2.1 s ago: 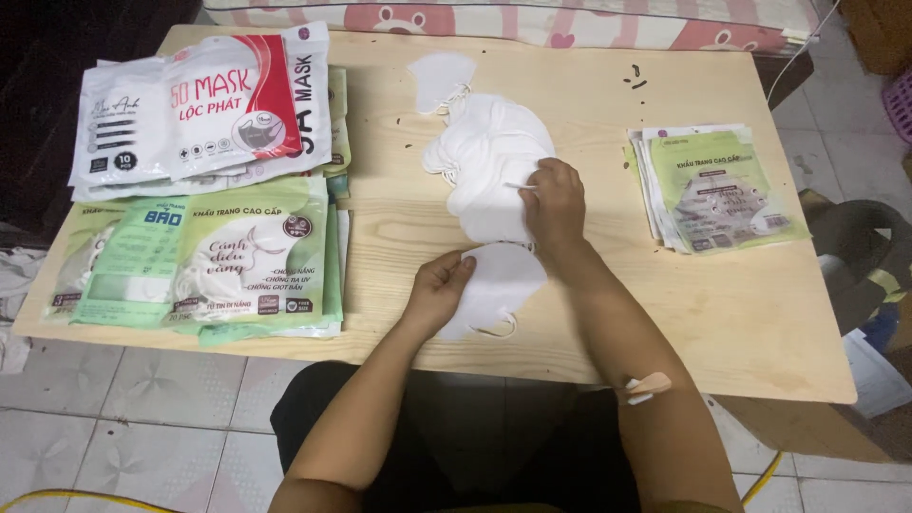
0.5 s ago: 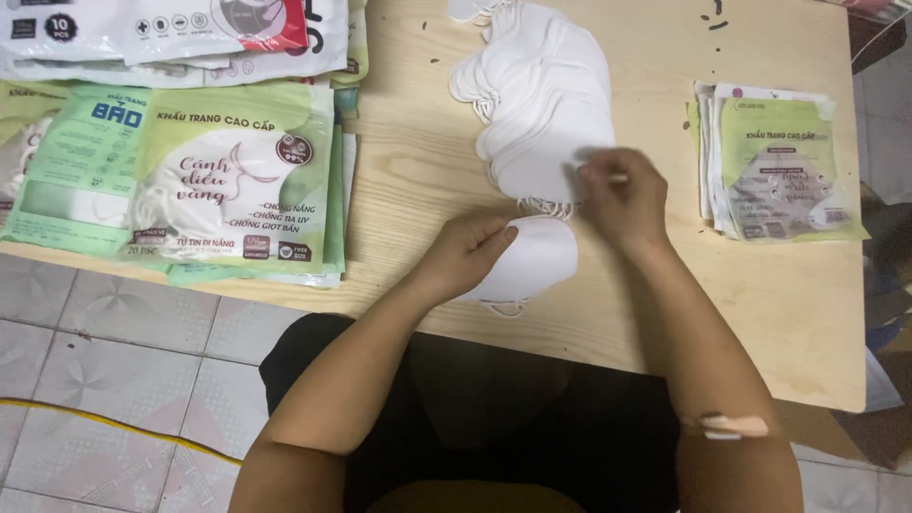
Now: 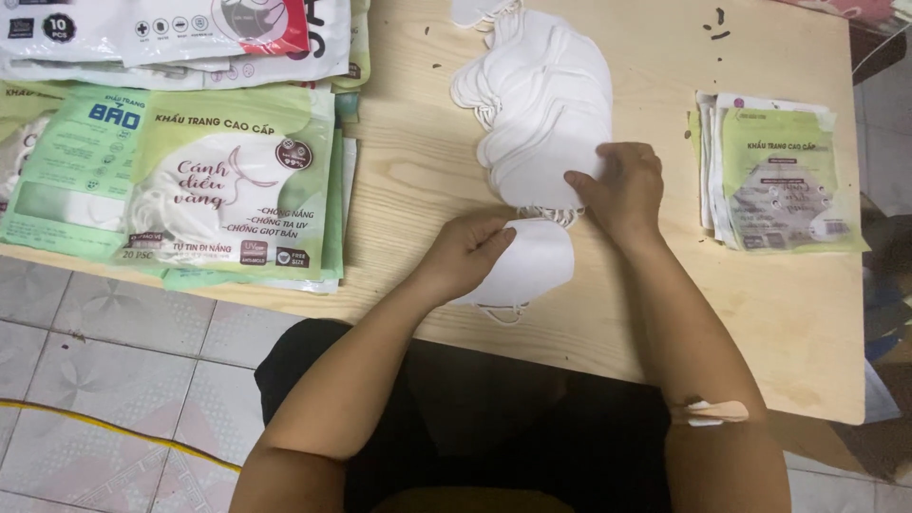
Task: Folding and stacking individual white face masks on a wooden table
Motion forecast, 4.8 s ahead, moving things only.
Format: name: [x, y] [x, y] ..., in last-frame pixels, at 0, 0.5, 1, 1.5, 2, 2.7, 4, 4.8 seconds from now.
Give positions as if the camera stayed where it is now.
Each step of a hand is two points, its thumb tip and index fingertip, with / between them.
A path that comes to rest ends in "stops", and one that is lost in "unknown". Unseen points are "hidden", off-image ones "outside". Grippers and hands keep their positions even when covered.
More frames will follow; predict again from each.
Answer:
stack of white face masks: [519, 262] [515, 266] [511, 263] [498, 246] [505, 253] stops
white face mask: [550, 171] [548, 173] [555, 178] [602, 217] [520, 257] [508, 261] hidden hidden
white face mask: hidden hidden hidden hidden [552, 160] [561, 179] [514, 256] [508, 256]
left hand: [508, 227]/[521, 233] [508, 226]/[520, 233] [496, 226]/[507, 228] [487, 215]/[506, 209] [501, 206]/[513, 215] [498, 223]/[507, 222] [500, 214]/[506, 217] [502, 217]/[508, 214]
right hand: [568, 177]/[602, 153] [569, 180]/[607, 146] [609, 161]/[618, 154] [644, 171]/[651, 159] [550, 212]/[548, 205] [589, 196]/[631, 153] [534, 221]/[535, 219] [577, 184]/[600, 162]

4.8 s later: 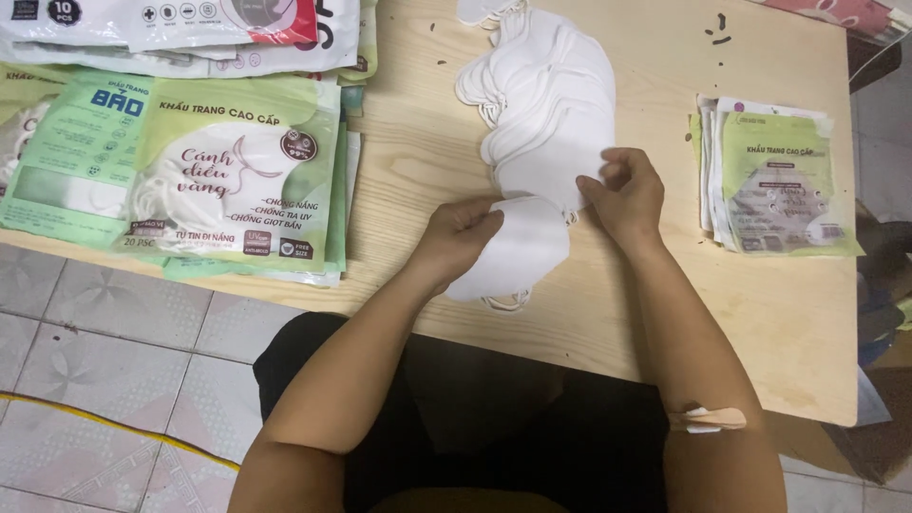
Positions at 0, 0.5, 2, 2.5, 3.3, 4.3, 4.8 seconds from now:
white face mask: [556, 167] [559, 170] [514, 250] [513, 250] hidden hidden hidden
white face mask: hidden hidden [558, 166] [581, 164] [522, 235] [515, 242] hidden
white face mask: hidden hidden hidden hidden [564, 152] [567, 163] [566, 207]
left hand: [508, 212]/[513, 210] [504, 208]/[512, 212] [502, 206]/[506, 198] [499, 206]/[502, 197] [488, 195]/[494, 194] [495, 202]/[500, 190] [494, 202]/[492, 194]
right hand: [581, 182]/[604, 160] [586, 181]/[613, 168] [587, 179]/[615, 157] [601, 175]/[619, 168] [532, 221]/[538, 198] [608, 161]/[622, 158] [601, 176]/[610, 170]

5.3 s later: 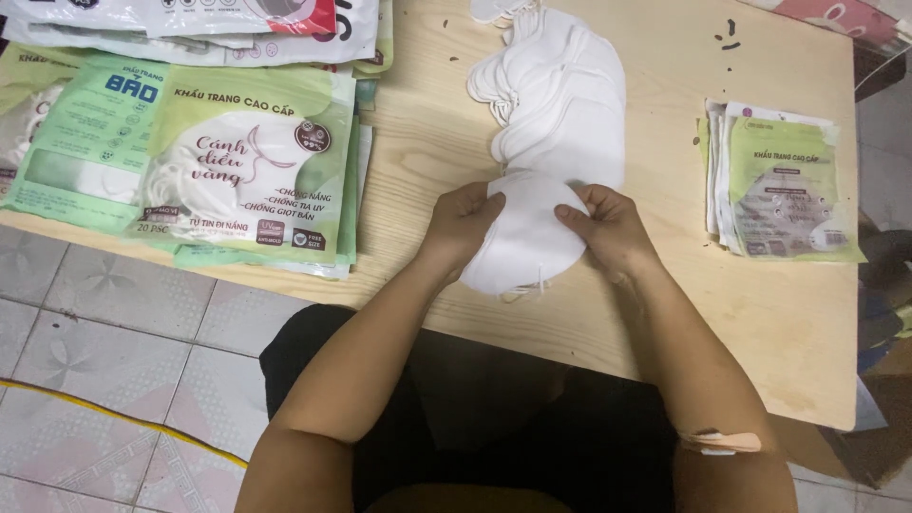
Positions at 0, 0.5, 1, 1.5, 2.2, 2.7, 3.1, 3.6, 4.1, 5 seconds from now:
white face mask: [573, 145] [573, 147] [572, 144] [602, 143] [526, 233] [527, 239] [526, 239] [526, 239] [525, 237] hidden
white face mask: hidden hidden hidden hidden [574, 144] [574, 146] [573, 146] [571, 146] [589, 148] [528, 236]
right hand: [551, 204]/[559, 200] [595, 175]/[633, 145] [589, 177]/[626, 146] [661, 139]/[668, 139] [555, 204]/[561, 206] [594, 175]/[632, 143] [585, 181]/[616, 154] [586, 185]/[617, 146] [634, 140]/[636, 141] [551, 205]/[555, 210]

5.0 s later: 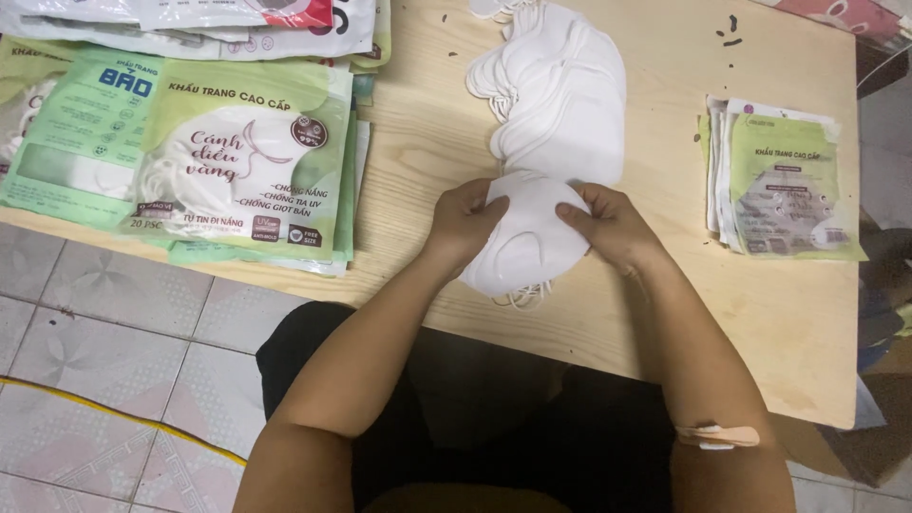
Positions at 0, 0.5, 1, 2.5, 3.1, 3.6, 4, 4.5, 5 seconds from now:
white face mask: [576, 140] [575, 141] [597, 142] [540, 229] [569, 219] [540, 235] [529, 239] [532, 239] hidden
white face mask: hidden hidden hidden hidden hidden [575, 137] [575, 137] [573, 142] [599, 185]
right hand: [551, 203]/[555, 207] [592, 169]/[632, 137] [643, 137]/[662, 133] [575, 203]/[580, 195] [616, 188]/[622, 179] [571, 207]/[579, 200] [574, 182]/[582, 178] [596, 166]/[622, 147] [634, 167]/[641, 169]

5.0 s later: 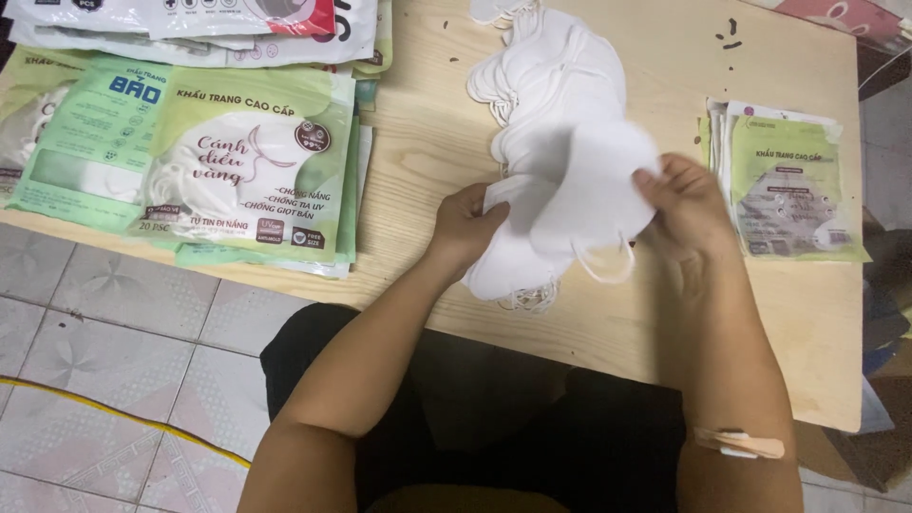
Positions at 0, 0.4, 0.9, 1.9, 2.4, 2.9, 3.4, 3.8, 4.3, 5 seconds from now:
stack of white face masks: [513, 242] [525, 240] [525, 232] [560, 229] [542, 269] [536, 269] [560, 211] [514, 255] [516, 263] [522, 264]
white face mask: [598, 188] [533, 235] hidden hidden hidden hidden hidden hidden hidden hidden
left hand: [506, 203]/[507, 190] [505, 196]/[501, 187] [499, 195]/[493, 179] [508, 197]/[530, 215] [546, 203]/[558, 224] [534, 256]/[539, 234] [521, 192]/[487, 149] [482, 177]/[493, 184] [495, 174]/[515, 205] [500, 173]/[524, 202]
right hand: [633, 170]/[640, 172] [567, 207]/[574, 211] [592, 212]/[582, 182] [556, 271]/[565, 236] [575, 256]/[570, 220] [602, 250]/[593, 185] [589, 231]/[603, 201] [513, 280]/[530, 241] [556, 269]/[544, 238] [552, 274]/[544, 253]

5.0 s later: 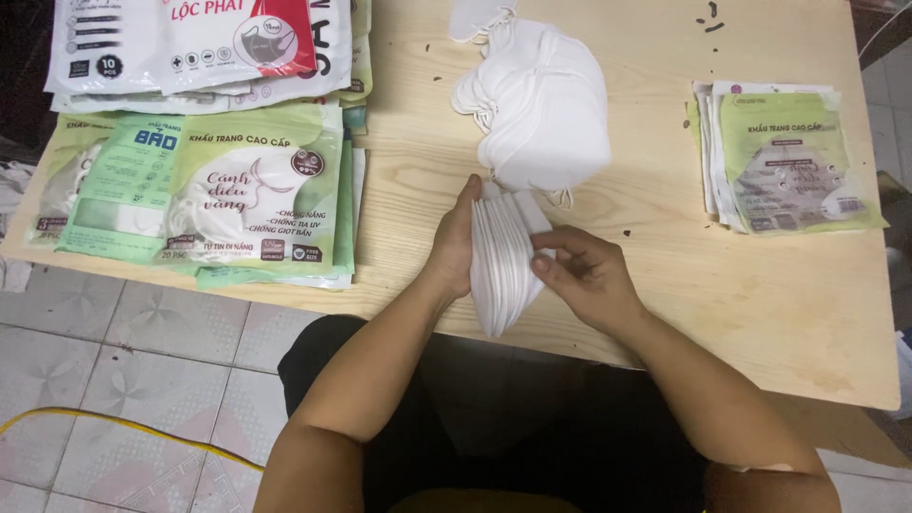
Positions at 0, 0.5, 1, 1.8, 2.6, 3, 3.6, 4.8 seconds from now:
right hand: [532, 263]/[523, 243] [536, 260]/[526, 233] [544, 250]/[530, 232] [541, 253]/[529, 237] [534, 265]/[529, 233] [542, 258]/[530, 234] [542, 260]/[532, 228] [518, 291]/[525, 236]

